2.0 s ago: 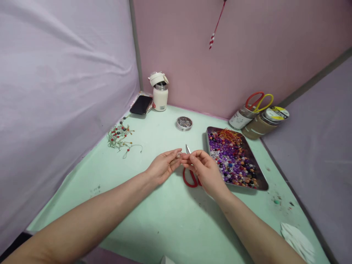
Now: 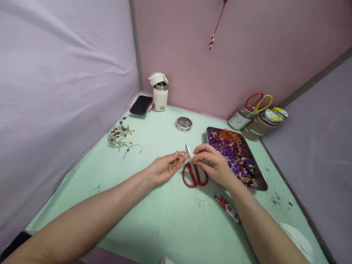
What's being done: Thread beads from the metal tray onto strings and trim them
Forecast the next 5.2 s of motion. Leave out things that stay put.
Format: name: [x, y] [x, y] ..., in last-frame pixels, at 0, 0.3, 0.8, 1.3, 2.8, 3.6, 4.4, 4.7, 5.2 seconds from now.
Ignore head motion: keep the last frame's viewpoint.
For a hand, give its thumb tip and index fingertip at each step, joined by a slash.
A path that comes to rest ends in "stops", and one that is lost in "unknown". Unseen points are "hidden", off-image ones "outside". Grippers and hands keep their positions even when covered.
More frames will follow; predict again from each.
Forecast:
small clear beaded string: [185, 155] [187, 157] [189, 160] [190, 161] [190, 161] [189, 161] [189, 162] stops
left hand: [178, 153]/[183, 153] [181, 156]/[187, 157] [186, 161]/[192, 157] [187, 161]/[192, 158] [188, 161]/[191, 159] [191, 164]/[194, 162] [192, 162]/[196, 165] [188, 158]/[191, 166] [184, 156]/[187, 160]
right hand: [197, 160]/[193, 161] [199, 154]/[197, 154] [197, 156]/[194, 156] [195, 161]/[193, 163] [196, 162]/[195, 165] [194, 163]/[193, 166] [191, 163]/[190, 164] [189, 165]/[186, 165] [184, 169]/[178, 170]

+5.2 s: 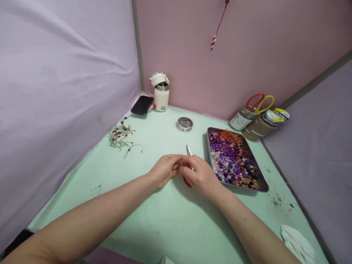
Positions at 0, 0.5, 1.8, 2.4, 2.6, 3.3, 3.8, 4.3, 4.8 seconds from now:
small clear beaded string: [187, 162] [186, 163] [188, 161] [188, 162] [187, 164] [188, 163] [189, 163] [190, 165] [189, 169]
left hand: [185, 156]/[188, 161] [178, 152]/[173, 156] [184, 163]/[180, 170] [186, 164]/[177, 170] [185, 163]/[176, 169] [185, 162]/[178, 169] [183, 160]/[181, 161] [188, 164]/[183, 162] [190, 170]/[183, 171]
right hand: [185, 169]/[178, 170] [192, 162]/[190, 168] [192, 155]/[194, 159] [194, 156]/[196, 158] [194, 157]/[196, 159] [195, 159]/[196, 160] [197, 163]/[199, 163] stops

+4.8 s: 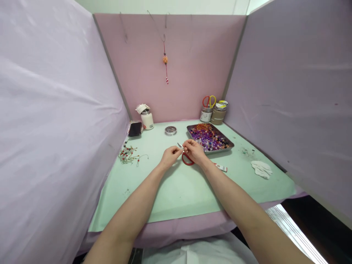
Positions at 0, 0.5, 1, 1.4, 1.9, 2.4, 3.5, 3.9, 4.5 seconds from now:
right hand: [185, 143]/[186, 143] [183, 142]/[182, 140] [184, 145]/[182, 145] [184, 146]/[184, 149] [184, 148]/[184, 150] [184, 148]/[184, 151] [183, 149]/[184, 144] [184, 151]/[184, 149] [185, 151]/[186, 149]

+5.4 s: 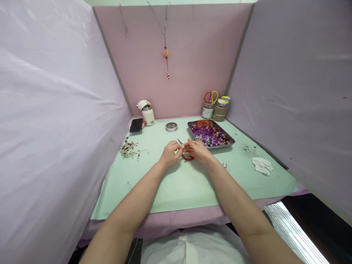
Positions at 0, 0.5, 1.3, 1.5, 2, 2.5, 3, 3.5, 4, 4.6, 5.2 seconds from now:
left hand: [182, 148]/[181, 153] [181, 146]/[181, 149] [178, 141]/[177, 142] [178, 141]/[176, 140] [178, 143]/[178, 143] [178, 144]/[181, 145] stops

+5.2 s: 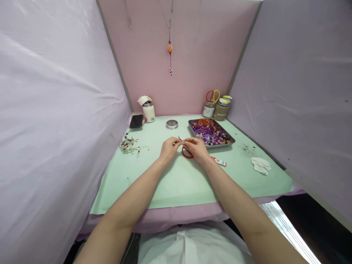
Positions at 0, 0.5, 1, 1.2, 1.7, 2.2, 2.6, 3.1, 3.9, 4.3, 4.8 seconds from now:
small clear beaded string: [183, 142] [183, 143] [184, 143] [187, 145] [188, 149] [186, 144] [179, 142] [173, 139] [176, 139] [178, 139] [181, 140]
left hand: [181, 142]/[183, 144] [183, 143]/[182, 142] [185, 145]/[184, 145] [186, 148]/[185, 148] [189, 148]/[189, 148] [186, 145]/[184, 146] [178, 137]/[177, 139] [171, 138]/[171, 140] [176, 136]/[174, 138] [178, 138]/[177, 139] [179, 138]/[178, 140]
right hand: [185, 142]/[186, 141] [185, 141]/[185, 142] [185, 141]/[186, 141] [189, 137]/[189, 138] [189, 138]/[190, 138] [187, 135]/[188, 136] [177, 135]/[177, 132] [178, 155]/[175, 144] [179, 146]/[178, 143] [179, 136]/[178, 136] [183, 135]/[183, 137]

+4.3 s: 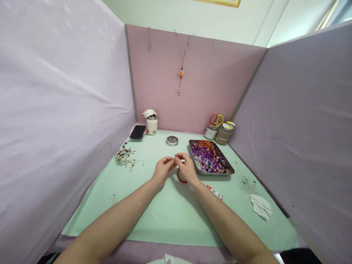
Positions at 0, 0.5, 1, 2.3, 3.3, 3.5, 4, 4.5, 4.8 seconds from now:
right hand: [176, 158]/[176, 157] [181, 158]/[181, 159] [180, 160]/[180, 162] [184, 161]/[182, 160] [183, 164]/[181, 166] stops

